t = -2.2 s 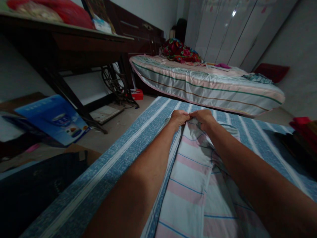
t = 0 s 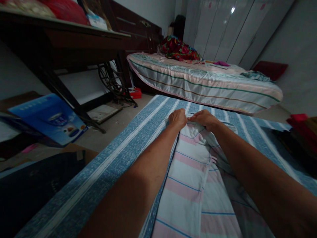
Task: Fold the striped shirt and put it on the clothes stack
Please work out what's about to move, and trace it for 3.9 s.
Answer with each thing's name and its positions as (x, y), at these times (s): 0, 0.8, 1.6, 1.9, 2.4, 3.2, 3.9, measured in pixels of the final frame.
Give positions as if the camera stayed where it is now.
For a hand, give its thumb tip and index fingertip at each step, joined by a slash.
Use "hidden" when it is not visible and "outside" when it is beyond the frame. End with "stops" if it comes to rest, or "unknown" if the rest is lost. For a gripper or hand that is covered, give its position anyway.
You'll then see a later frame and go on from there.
white shirt with pink and blue stripes: (205, 180) (205, 180) (207, 196) (209, 211) (213, 232) (204, 221) (203, 205)
left hand: (185, 116)/(184, 116) (183, 116)/(181, 116) (178, 129)/(178, 129) (180, 218)/(183, 190) outside/(186, 208) (186, 163)/(186, 151) (192, 155)/(178, 138)

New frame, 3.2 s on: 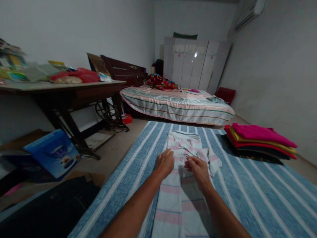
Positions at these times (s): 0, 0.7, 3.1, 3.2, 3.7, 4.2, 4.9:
white shirt with pink and blue stripes: (185, 186) (186, 183) (182, 182) (183, 182) (183, 182) (184, 181) (186, 179)
left hand: (173, 158)/(173, 153) (176, 155)/(168, 148) (168, 145)/(168, 145) stops
right hand: (189, 157)/(186, 160) (220, 156)/(219, 157) (218, 157)/(216, 157) (218, 157)/(216, 157) (217, 157)/(215, 157) (216, 156)/(213, 157) (191, 159)/(191, 161)

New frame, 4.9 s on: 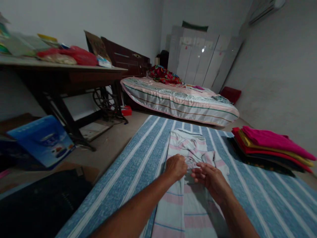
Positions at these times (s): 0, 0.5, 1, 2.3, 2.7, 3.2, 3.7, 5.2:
white shirt with pink and blue stripes: (189, 185) (188, 185) (187, 182) (189, 179) (189, 180) (188, 181) (190, 183) (200, 215)
left hand: (183, 163)/(184, 165) (183, 159)/(184, 162) (183, 156)/(184, 159) (175, 141)/(177, 144) (174, 143)/(177, 146) (178, 144)/(179, 143) (179, 145)/(179, 142) (189, 173)/(183, 166)
right hand: (199, 165)/(197, 166) (189, 151)/(183, 157) (191, 146)/(179, 149) (189, 140)/(177, 139) (188, 139)/(176, 138) (183, 145)/(173, 145) (172, 176)/(170, 176) outside

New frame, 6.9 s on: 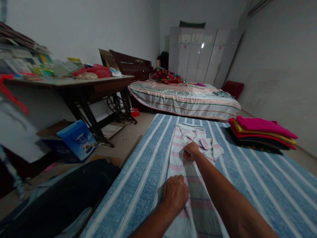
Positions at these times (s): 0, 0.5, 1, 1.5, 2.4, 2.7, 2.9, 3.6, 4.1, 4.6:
white shirt with pink and blue stripes: (192, 172) (194, 172) (191, 170) (191, 167) (189, 163) (190, 162) (190, 164) (195, 170) (199, 175) (198, 172)
left hand: (184, 184)/(184, 185) (187, 184)/(187, 189) (181, 165)/(181, 159) (185, 168)/(180, 157) (178, 151)/(176, 145) (180, 147)/(177, 141) (182, 145)/(178, 140) (188, 158)/(184, 150) (196, 171)/(189, 160) (205, 185)/(195, 169)
right hand: (181, 147)/(182, 150) (184, 147)/(184, 151) (183, 146)/(184, 150) (183, 147)/(182, 145) (181, 154)/(179, 151) (182, 154)/(179, 149) (183, 154)/(181, 148) (197, 144)/(194, 143) (226, 178)/(222, 177) (225, 200)/(220, 196)

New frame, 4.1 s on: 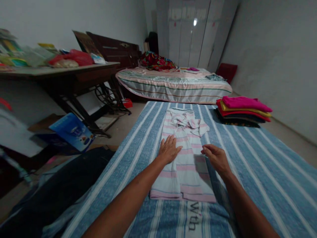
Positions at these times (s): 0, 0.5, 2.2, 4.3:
white shirt with pink and blue stripes: (184, 149) (184, 147) (179, 139) (179, 141)
left hand: (181, 146)/(176, 139) (187, 155)/(181, 145) (173, 142)/(174, 135) (175, 123)/(178, 123)
right hand: (203, 147)/(201, 148) (201, 163)/(198, 161) (206, 126)/(204, 128) unknown

